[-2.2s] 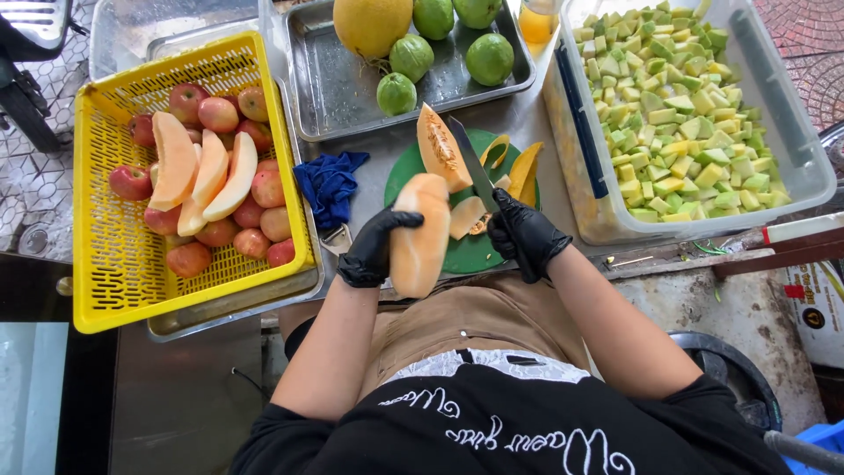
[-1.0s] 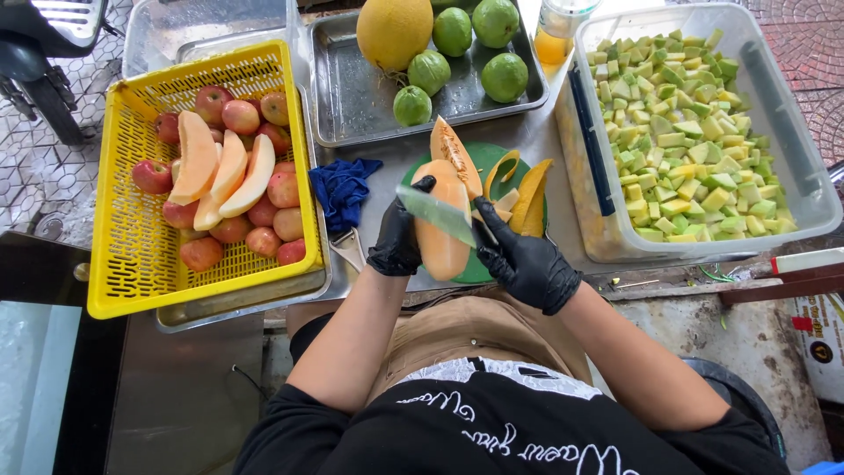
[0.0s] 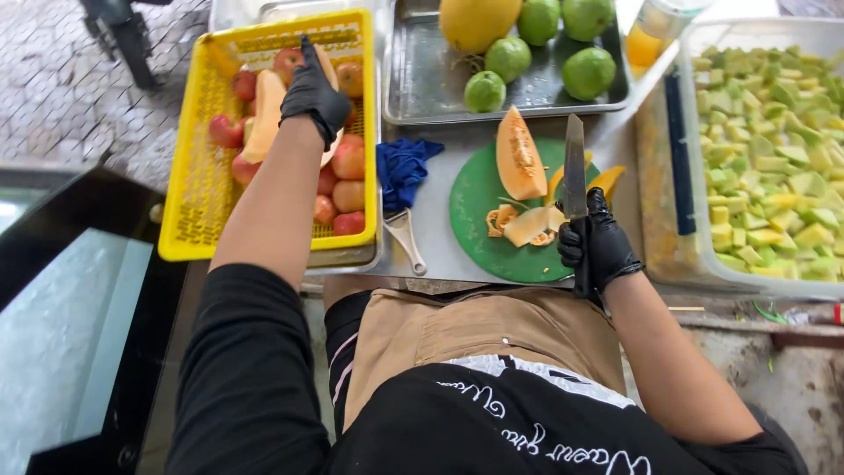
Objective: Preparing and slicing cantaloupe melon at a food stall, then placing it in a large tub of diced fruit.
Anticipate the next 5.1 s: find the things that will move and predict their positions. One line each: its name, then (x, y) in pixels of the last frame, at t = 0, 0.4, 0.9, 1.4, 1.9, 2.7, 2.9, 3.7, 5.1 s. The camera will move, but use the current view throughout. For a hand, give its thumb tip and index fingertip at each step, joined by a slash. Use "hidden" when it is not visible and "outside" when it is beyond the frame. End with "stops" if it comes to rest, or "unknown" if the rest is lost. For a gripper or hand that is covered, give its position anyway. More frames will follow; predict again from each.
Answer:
black-handled kitchen knife: (576, 195) (625, 220) (558, 205) (548, 207) (541, 199) (514, 207) (500, 233) (512, 195) hidden
peeled cantaloupe wedge: (326, 92) (345, 114) (338, 119) stops
cantaloupe wedge with a pointed tip: (520, 156) (520, 156) (516, 151) (524, 154) (501, 124) (538, 188) (526, 184) (530, 194) (530, 215)
left hand: (344, 92)/(296, 31) (355, 83)/(342, 52) (488, 142)/(495, 166) (501, 153)/(500, 160) (471, 121)/(501, 117) (513, 167)/(549, 165) (501, 165)/(539, 159) (503, 177)/(528, 176) (517, 192)/(517, 176)
right hand: (599, 188)/(559, 209) (648, 215)/(619, 261) (570, 215)/(559, 205) (549, 219)/(540, 203) (564, 260)/(562, 214) (545, 262)/(564, 202) (540, 277)/(552, 220) (552, 247)/(574, 192) (568, 213)/(575, 163)

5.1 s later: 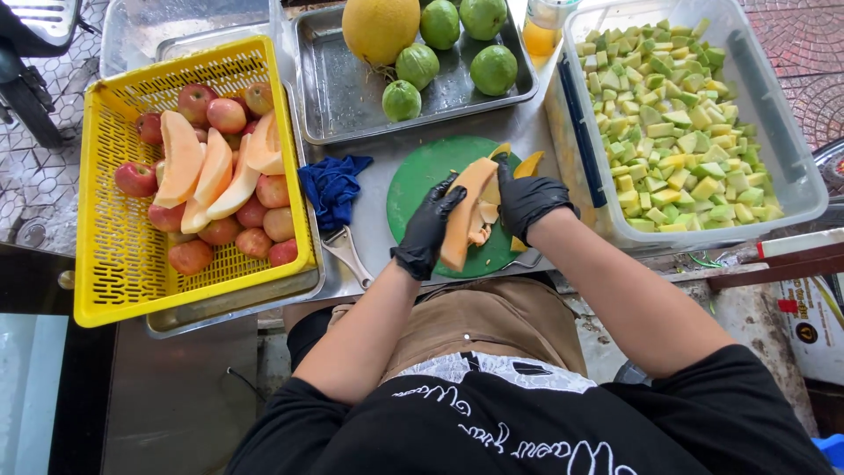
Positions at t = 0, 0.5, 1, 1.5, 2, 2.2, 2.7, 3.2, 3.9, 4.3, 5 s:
black-handled kitchen knife: hidden (552, 151) (565, 118) (481, 194) (428, 261) (418, 257) (414, 251) (424, 248) (424, 223) (431, 207) (432, 158)
cantaloupe wedge with a pointed tip: (467, 211) (448, 203) (472, 171) (419, 195) (427, 192) (427, 196) (439, 206) (448, 216) (458, 224) (457, 229) (444, 238)
left hand: (456, 190)/(455, 175) (435, 183)/(440, 176) (368, 167)/(440, 157) (368, 140)/(402, 146) (376, 139)/(419, 149) (382, 139)/(424, 146) (404, 142)/(453, 144) (419, 153)/(474, 153) (440, 161)/(466, 136) (450, 176)/(473, 146) (436, 192)/(460, 169)
right hand: (507, 204)/(506, 155) (564, 203)/(588, 146) (520, 170)/(537, 151) (495, 268)/(514, 196) (472, 287)/(458, 221) (468, 283)/(451, 233) (467, 282)/(456, 222) (483, 276)/(467, 216) (490, 259)/(481, 190) (495, 249)/(485, 184) (474, 202)/(468, 154)

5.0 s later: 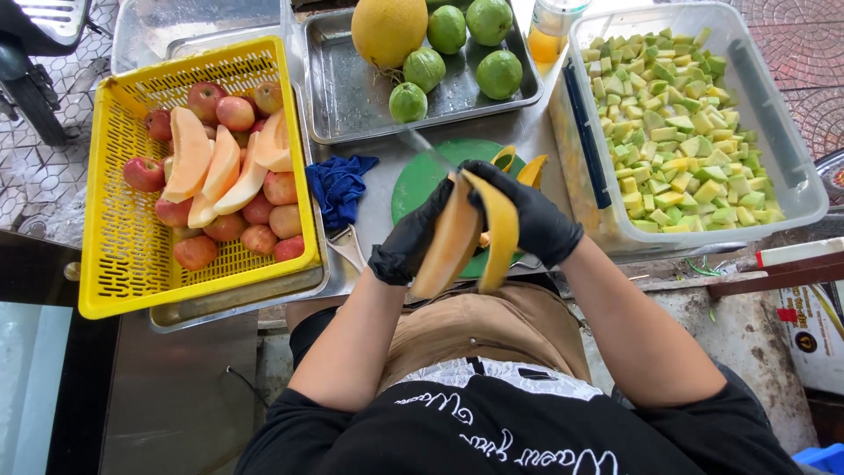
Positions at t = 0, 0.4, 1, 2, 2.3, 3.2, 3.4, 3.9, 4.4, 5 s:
black-handled kitchen knife: (438, 158) (466, 180) (415, 255) (404, 221) (404, 225) (409, 203) (411, 219) (420, 196) (461, 146) (445, 213)
cantaloupe wedge with a pointed tip: (448, 237) (393, 224) (406, 201) (422, 210) (419, 214) (421, 227) (417, 230) (417, 242) (414, 246) (416, 226)
left hand: (441, 192)/(464, 170) (426, 192)/(448, 174) (382, 218)/(401, 203) (377, 194)/(396, 184) (393, 166)/(417, 156) (403, 173)/(429, 152) (406, 185)/(428, 176) (398, 194)/(422, 181) (409, 192)/(436, 197) (398, 182)/(417, 179)
right hand: (479, 202)/(473, 155) (483, 173)/(494, 208) (457, 285)/(446, 226) (459, 258)/(446, 214) (461, 258)/(449, 197) (472, 243)/(454, 194) (470, 250)/(456, 190) (475, 237)/(463, 181) (506, 193)/(484, 194) (488, 246)/(482, 194)

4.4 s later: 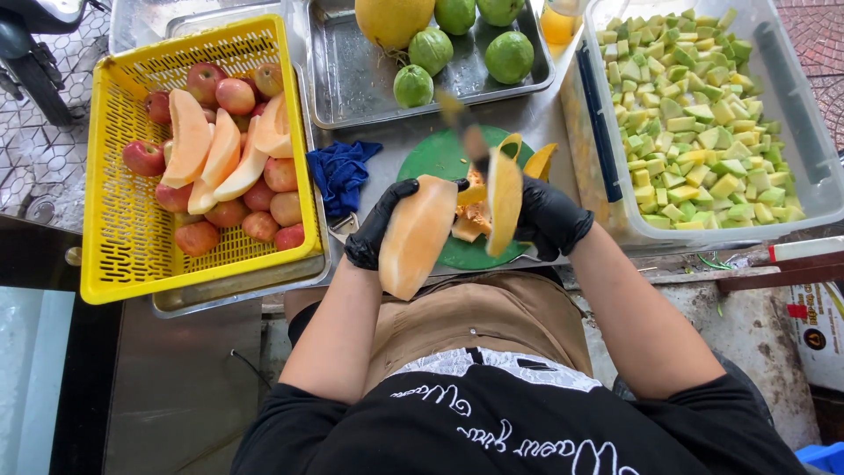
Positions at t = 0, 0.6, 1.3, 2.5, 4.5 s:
black-handled kitchen knife: (467, 132) (449, 202) (451, 182) (544, 165) (549, 194)
round green cutting board: (472, 197) (472, 197) (472, 197) (472, 197) (446, 225)
cantaloupe wedge with a pointed tip: (417, 236) (419, 215) (439, 241) (261, 181) (253, 132)
pile of melon rinds and seeds: (498, 195) (498, 195) (498, 195) (498, 195) (450, 229)
left hand: (413, 180)/(440, 186) (401, 169)/(421, 167) (437, 197)/(456, 202) (277, 150)/(259, 127) (397, 209)/(363, 197)
right hand: (513, 181)/(491, 182) (493, 237)/(488, 183) (488, 225)/(482, 168) (543, 211)/(528, 178) (535, 235)/(549, 227)

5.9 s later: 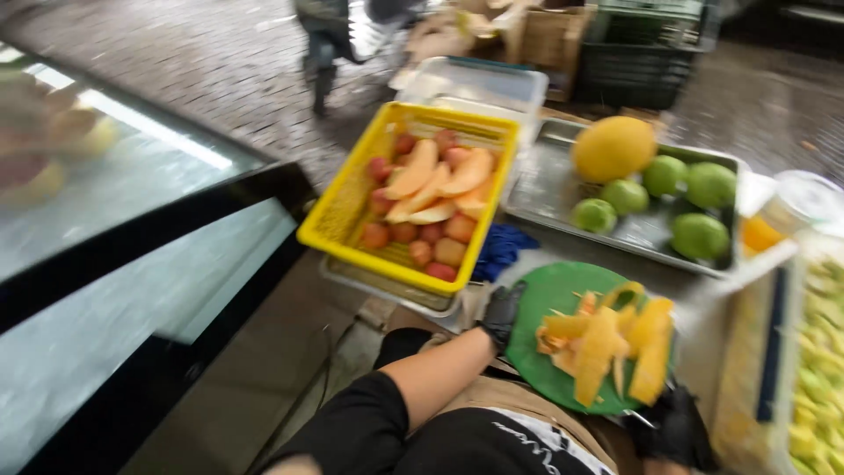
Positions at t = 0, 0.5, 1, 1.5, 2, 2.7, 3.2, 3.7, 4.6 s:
black-handled kitchen knife: (671, 367) hidden hidden hidden hidden hidden hidden hidden (654, 329)
round green cutting board: (587, 338) (683, 342) outside outside outside outside outside (760, 347) (501, 265)
pile of melon rinds and seeds: (607, 343) (704, 353) outside outside outside hidden hidden hidden hidden
left hand: (524, 292)/(527, 290) (493, 242)/(523, 250) (709, 350)/(713, 335) (764, 371)/(783, 323) (780, 393)/(815, 341) (784, 389)/(817, 344) (794, 391)/(828, 348) (717, 359)/(715, 305) (441, 280)/(450, 271)

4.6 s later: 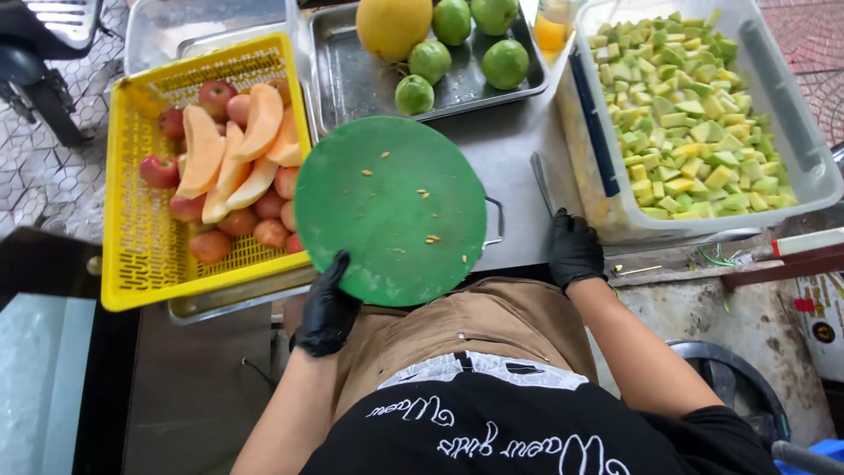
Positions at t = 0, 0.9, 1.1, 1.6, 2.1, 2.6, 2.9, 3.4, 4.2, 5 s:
black-handled kitchen knife: (545, 191) (477, 173) (488, 233) (540, 177) (474, 207) (425, 216) (504, 184) (465, 206) (416, 252) outside
round green cutting board: (390, 211) (448, 197) (443, 199) (421, 168) (405, 146) (400, 162) (405, 175) (392, 163) (403, 192) (414, 221)
left hand: (342, 258)/(347, 244) (378, 240)/(392, 219) (375, 239)/(389, 220) (369, 221)/(381, 203) (377, 211)/(376, 187) (388, 216)/(386, 200) (355, 217)/(368, 199) (368, 218)/(368, 195) (361, 215)/(373, 200) (354, 232)/(369, 222)
right hand: (561, 235)/(561, 211) (540, 213)/(520, 187) (543, 244)/(514, 224) (565, 235)/(558, 204) (511, 252)/(503, 231) (463, 259)/(452, 244) (535, 230)/(527, 211) (497, 250)/(490, 230) (459, 275)/(450, 267) outside

